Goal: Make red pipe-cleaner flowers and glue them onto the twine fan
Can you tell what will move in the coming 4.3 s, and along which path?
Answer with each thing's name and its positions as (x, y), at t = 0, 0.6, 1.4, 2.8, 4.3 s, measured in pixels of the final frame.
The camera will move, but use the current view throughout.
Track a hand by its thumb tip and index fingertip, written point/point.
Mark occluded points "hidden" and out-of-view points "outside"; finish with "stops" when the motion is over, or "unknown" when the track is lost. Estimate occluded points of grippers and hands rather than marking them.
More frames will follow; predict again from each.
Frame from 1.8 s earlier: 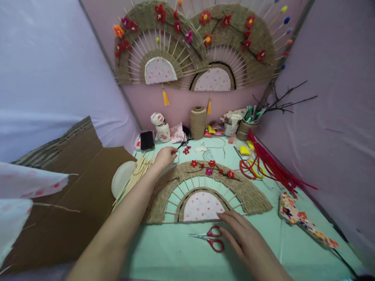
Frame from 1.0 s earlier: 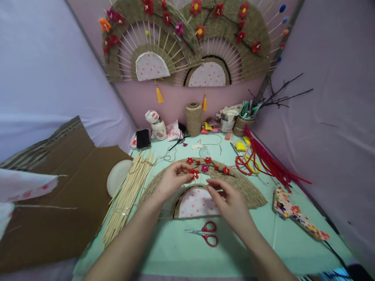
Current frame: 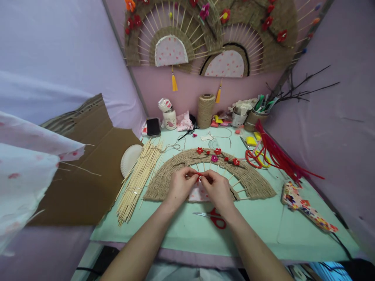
left hand: (197, 176)/(199, 174) (198, 172)/(199, 172) (203, 178)/(203, 175) (202, 180)/(208, 181) (197, 179)/(202, 180)
right hand: (203, 176)/(199, 177) (208, 174)/(206, 171) (207, 176)/(203, 177) (211, 179)/(208, 181) (214, 179)/(210, 178)

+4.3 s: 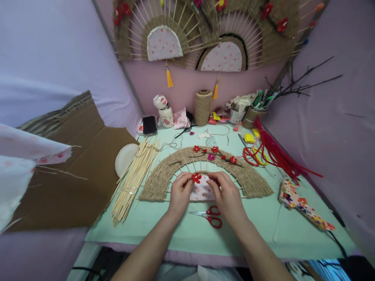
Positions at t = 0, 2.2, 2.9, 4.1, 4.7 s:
red pipe-cleaner flower: (196, 179) (198, 170) (196, 159) (197, 162) (196, 165)
left hand: (193, 179)/(198, 179) (145, 121)/(148, 124) (191, 158)/(193, 156) (197, 160)/(197, 161) (197, 160)/(196, 163)
right hand: (210, 179)/(206, 177) (201, 169)/(200, 171) (199, 158)/(199, 157) (202, 165)/(198, 163) (202, 162)/(200, 163)

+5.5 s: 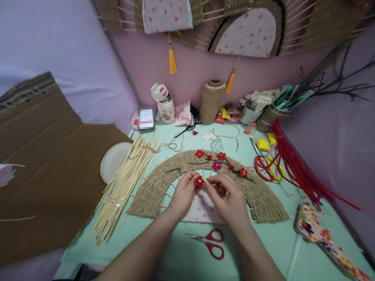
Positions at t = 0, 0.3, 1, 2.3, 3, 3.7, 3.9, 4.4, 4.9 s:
left hand: (200, 176)/(199, 180) (205, 181)/(204, 186) (205, 183)/(201, 187) (198, 175)/(197, 178) (203, 181)/(201, 180) (202, 183)/(199, 179) (202, 183)/(199, 179) (200, 180)/(197, 177) (203, 185)/(204, 186)

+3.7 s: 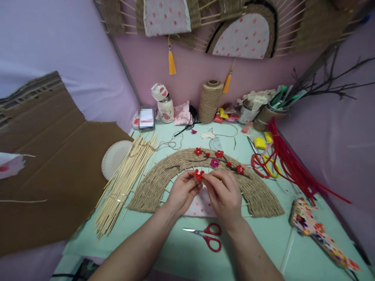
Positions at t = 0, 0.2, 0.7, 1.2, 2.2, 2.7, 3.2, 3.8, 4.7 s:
red pipe-cleaner flower: (199, 176) (198, 175) (197, 174) (202, 182) (201, 178) (199, 177) (207, 197) (205, 188) (203, 196)
left hand: (200, 177)/(197, 175) (200, 177)/(197, 175) (198, 175)/(196, 173) (201, 181)/(202, 181) (199, 177)/(199, 177) (201, 176)/(197, 173) (208, 196)/(207, 194) (204, 185)/(203, 182) (208, 190)/(206, 191)
right hand: (208, 181)/(201, 175) (208, 182)/(200, 178) (210, 178)/(206, 173) (208, 178)/(207, 185) (204, 178)/(205, 182) (206, 177)/(204, 180) (207, 189)/(210, 195) (208, 182)/(211, 188) (205, 188)/(206, 195)

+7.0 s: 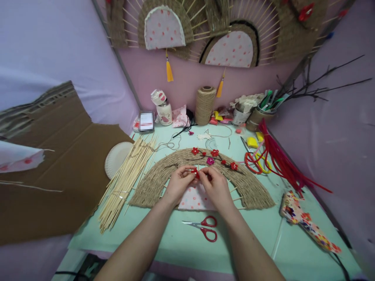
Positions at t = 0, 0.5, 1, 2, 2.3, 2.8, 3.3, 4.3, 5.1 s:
red pipe-cleaner flower: (195, 173) (197, 174) (199, 175) (198, 173) (196, 172) (197, 173) (194, 170) (197, 180) (196, 184)
left hand: (198, 173)/(196, 168) (198, 174)/(198, 170) (198, 176)/(200, 173) (199, 174)/(199, 169) (194, 174)/(196, 169) (193, 175)/(197, 172) (195, 172)/(193, 168) (194, 175)/(197, 175) (192, 182)/(196, 184)
right hand: (200, 172)/(199, 176) (202, 173)/(200, 176) (201, 173)/(202, 176) (203, 170)/(201, 174) (201, 171)/(199, 176) (201, 175)/(200, 179) (203, 171)/(200, 175) (201, 175)/(200, 179) (199, 182)/(198, 185)

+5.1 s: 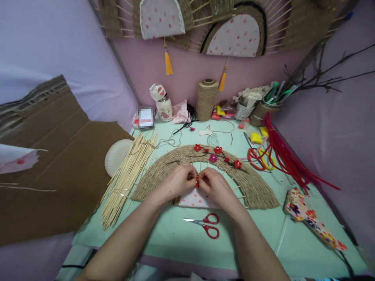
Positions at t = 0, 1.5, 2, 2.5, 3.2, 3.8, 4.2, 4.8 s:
red pipe-cleaner flower: (197, 182) (197, 172) (198, 173) (198, 172) (197, 175) (195, 170) stops
left hand: (194, 180)/(198, 182) (199, 173)/(201, 174) (198, 175)/(201, 177) (197, 172)/(200, 174) (194, 174)/(201, 176) (195, 170)/(198, 170) (195, 170)/(198, 170) (190, 169)/(195, 168)
right hand: (200, 179)/(200, 182) (203, 171)/(199, 173) (203, 172)/(199, 173) (206, 168)/(199, 166) (202, 172)/(201, 175) (207, 168)/(202, 167) (201, 171)/(200, 174) (196, 173)/(196, 177)

